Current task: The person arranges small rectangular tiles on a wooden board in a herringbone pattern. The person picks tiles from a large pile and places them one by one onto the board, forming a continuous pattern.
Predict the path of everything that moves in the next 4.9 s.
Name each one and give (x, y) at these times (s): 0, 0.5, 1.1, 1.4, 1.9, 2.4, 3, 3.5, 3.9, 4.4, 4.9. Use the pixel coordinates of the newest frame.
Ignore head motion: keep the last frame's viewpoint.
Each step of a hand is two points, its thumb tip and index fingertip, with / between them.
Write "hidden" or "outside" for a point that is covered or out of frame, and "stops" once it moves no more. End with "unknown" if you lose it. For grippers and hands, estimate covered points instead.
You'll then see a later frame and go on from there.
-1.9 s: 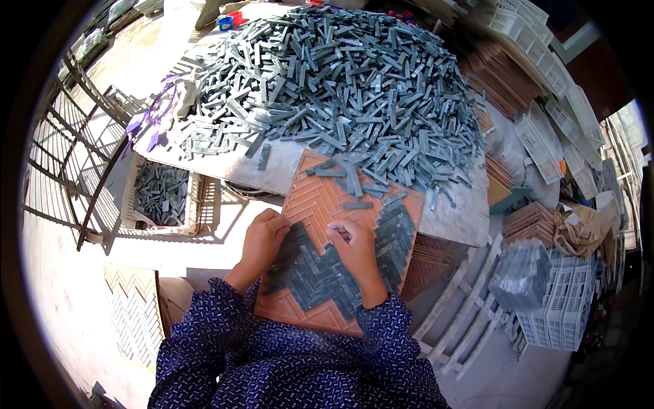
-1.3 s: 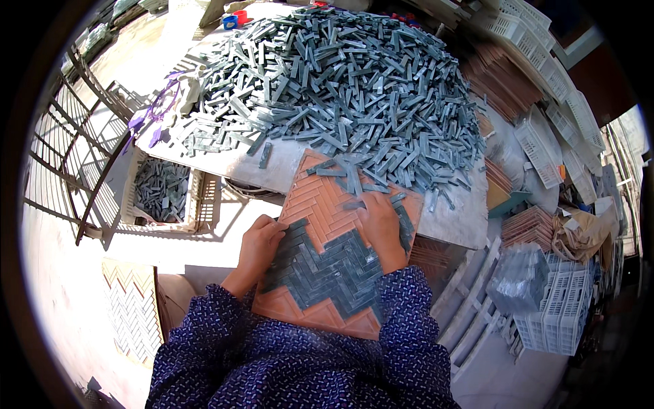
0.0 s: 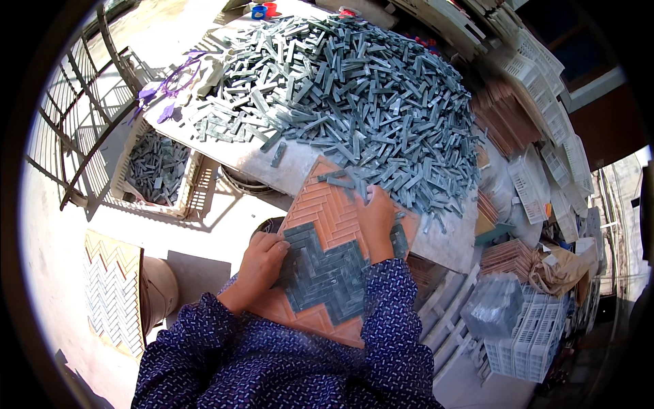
gray-green rectangular tile: (365, 192) (323, 223) (321, 223) (317, 234) (320, 232) hidden hidden hidden hidden hidden hidden
gray-green rectangular tile: (359, 187) (359, 187) (359, 187) (359, 187) (359, 187) (360, 190) (326, 220) (323, 224) (323, 224) (323, 224) hidden
gray-green rectangular tile: (340, 183) (340, 183) (340, 183) (340, 183) (340, 183) (340, 183) (338, 183) (328, 189) (300, 219) (307, 218) (309, 217)
gray-green rectangular tile: hidden hidden hidden hidden hidden hidden (358, 201) (358, 201) (352, 199) (330, 214) (326, 209)
left hand: (286, 252)/(289, 247) (310, 271)/(320, 251) (309, 273)/(319, 254) (308, 274)/(318, 254) (310, 273)/(319, 255) (318, 261)/(326, 240) (322, 191)/(327, 176) (315, 193)/(314, 183) (287, 227)/(287, 217) (293, 220)/(294, 216) (296, 226)/(297, 220)
right hand: (360, 195)/(370, 190) (323, 233)/(329, 215) (321, 229)/(325, 218) (319, 227)/(323, 217) (323, 228)/(323, 218) (356, 200)/(365, 192) (329, 227)/(331, 220) (339, 217)/(343, 208) (351, 208)/(356, 198) (330, 222)/(336, 216) (327, 215)/(332, 208)

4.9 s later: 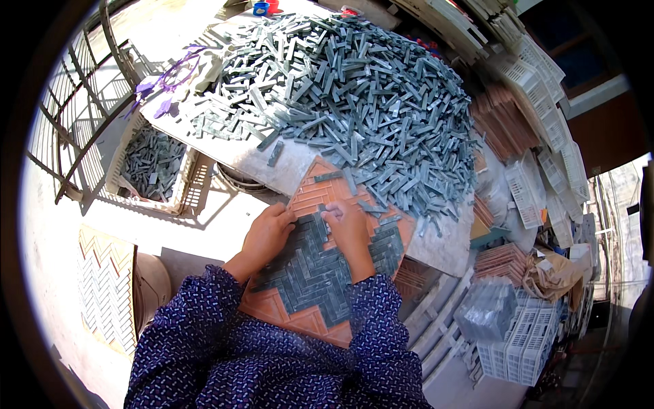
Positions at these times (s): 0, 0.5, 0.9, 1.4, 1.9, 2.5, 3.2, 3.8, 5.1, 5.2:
gray-green rectangular tile: (350, 182) (350, 182) (349, 182) (352, 200) (351, 262) (375, 265) (355, 261) (332, 255) (304, 201) (304, 201)
dark green rectangular tile: (328, 176) (328, 176) (328, 176) (328, 176) (328, 176) (315, 184) (300, 213) (301, 212) hidden hidden
gray-green rectangular tile: hidden hidden hidden hidden (375, 206) (375, 206) (375, 206) (375, 206) (364, 200) (360, 199)
left hand: (291, 227)/(293, 220) (291, 228)/(294, 222) (290, 225)/(291, 220) (289, 223)/(290, 216) (283, 210)/(281, 208) (300, 191)/(297, 181) (298, 217)/(298, 210) (318, 259)/(322, 247) (299, 206)/(303, 199) (300, 205)/(305, 198)
right hand: (323, 216)/(329, 210) (328, 227)/(330, 216) (345, 190)/(354, 184) (348, 217)/(352, 205) (344, 268)/(340, 255) (361, 271)/(355, 260) (349, 269)/(340, 257) (326, 269)/(330, 256) (360, 204)/(364, 196) (354, 199)/(357, 190)

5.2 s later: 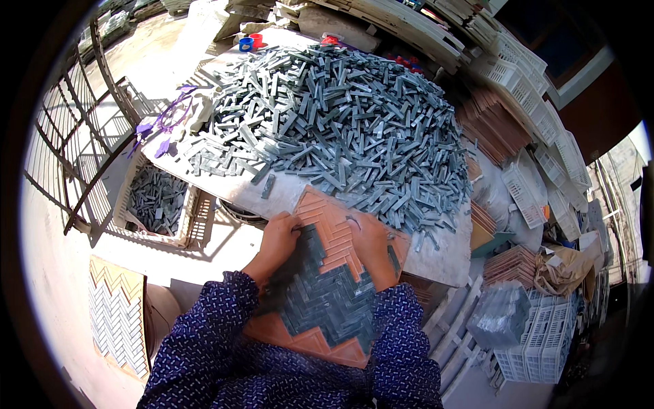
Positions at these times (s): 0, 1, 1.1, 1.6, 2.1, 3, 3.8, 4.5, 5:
gray-green rectangular tile: (353, 222) (362, 228) (365, 225) (341, 225) (326, 231) (321, 233) (321, 233) hidden hidden
gray-green rectangular tile: hidden (380, 227) (377, 225) (349, 224) (340, 229) (342, 230) (329, 228) (327, 227) hidden
left hand: (297, 233)/(301, 225) (303, 226)/(302, 225) (301, 226)/(301, 225) (302, 226)/(303, 224) (304, 227)/(303, 224) (304, 227)/(303, 225) (302, 226)/(303, 224) (299, 225)/(299, 220) (322, 268)/(324, 231)
right hand: (348, 223)/(351, 214) (373, 231)/(380, 225) (370, 234)/(377, 223) (336, 230)/(349, 222) (329, 235)/(336, 229) (338, 232)/(339, 225) (331, 243)/(336, 238) (343, 236)/(344, 236) (370, 220)/(382, 218)

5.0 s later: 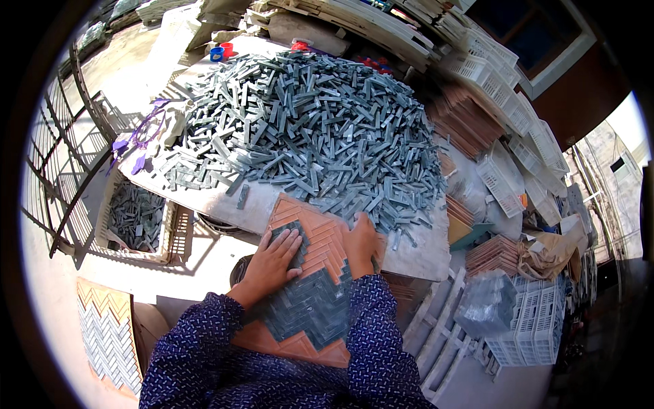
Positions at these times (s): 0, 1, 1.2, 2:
gray-green rectangular tile: (357, 218) (324, 270) (321, 281) (327, 284)
small gray-green tile: hidden (246, 192) (271, 218) (265, 220)
left hand: (300, 273)/(299, 237) (263, 214)/(264, 208) (270, 232)/(272, 226) (253, 226)/(262, 214)
right hand: (344, 222)/(356, 218) (318, 283)/(322, 276) (317, 293)/(321, 287) (323, 297)/(327, 290)

